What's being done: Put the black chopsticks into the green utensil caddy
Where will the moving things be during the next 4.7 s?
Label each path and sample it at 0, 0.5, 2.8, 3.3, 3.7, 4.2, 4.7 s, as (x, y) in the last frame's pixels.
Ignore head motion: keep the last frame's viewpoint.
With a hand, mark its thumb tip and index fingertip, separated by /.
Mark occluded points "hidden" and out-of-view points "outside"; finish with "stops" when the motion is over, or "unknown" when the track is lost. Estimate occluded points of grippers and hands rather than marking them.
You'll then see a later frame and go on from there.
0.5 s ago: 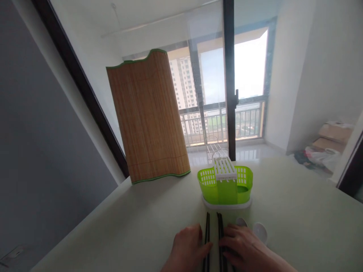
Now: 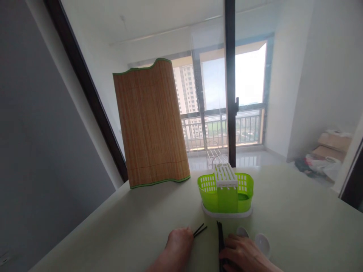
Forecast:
pair of black chopsticks: (196, 233) (194, 214) (214, 173) stops
pair of black chopsticks: (220, 246) (220, 246) (220, 246) (220, 246) (220, 246) (213, 258) (210, 257)
pair of black chopsticks: (223, 247) (223, 247) (223, 247) (223, 247) (219, 267) (226, 260) (226, 260)
left hand: (184, 240)/(190, 238) (194, 212)/(197, 212) unknown
right hand: (227, 268)/(221, 262) (224, 264)/(221, 260) (228, 264)/(221, 260) (232, 257)/(225, 248) (230, 250)/(225, 252) (229, 254)/(226, 258) (228, 258)/(219, 253)

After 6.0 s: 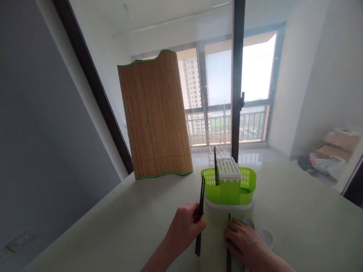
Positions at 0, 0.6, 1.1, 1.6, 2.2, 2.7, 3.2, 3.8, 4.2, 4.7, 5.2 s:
pair of black chopsticks: (201, 215) (194, 158) (213, 166) (214, 166) (208, 167) stops
pair of black chopsticks: (229, 246) (229, 246) (229, 246) (229, 246) (224, 243) (204, 227) (218, 216) (217, 213) (199, 153) (211, 165) (213, 166)
left hand: (200, 216)/(201, 220) (199, 164)/(200, 162) (213, 172)/(215, 170) (214, 173)/(215, 166) (226, 271)/(221, 253) (189, 236)/(196, 234) (219, 220)/(222, 220) (218, 216)/(220, 213) (202, 156)/(202, 154) (212, 167)/(211, 170) (209, 163)/(208, 164)
right hand: (228, 241)/(228, 244) (229, 242)/(227, 244) (230, 245)/(227, 242) (229, 245)/(226, 244) (229, 247)/(226, 250) (227, 237)/(226, 243) (224, 251)/(223, 244) (227, 250)/(224, 245) (228, 248)/(218, 238) (225, 249)/(219, 241) (226, 248)/(220, 243)

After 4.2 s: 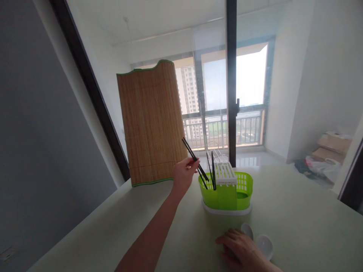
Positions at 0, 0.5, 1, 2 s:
pair of black chopsticks: (195, 159) (209, 170) stops
left hand: (198, 162)/(199, 160) (210, 173)/(208, 175) (206, 169)/(205, 169) (209, 162)/(208, 159)
right hand: (227, 258)/(216, 247) (224, 258)/(218, 250) (226, 258)/(218, 252) (225, 255)/(221, 253)

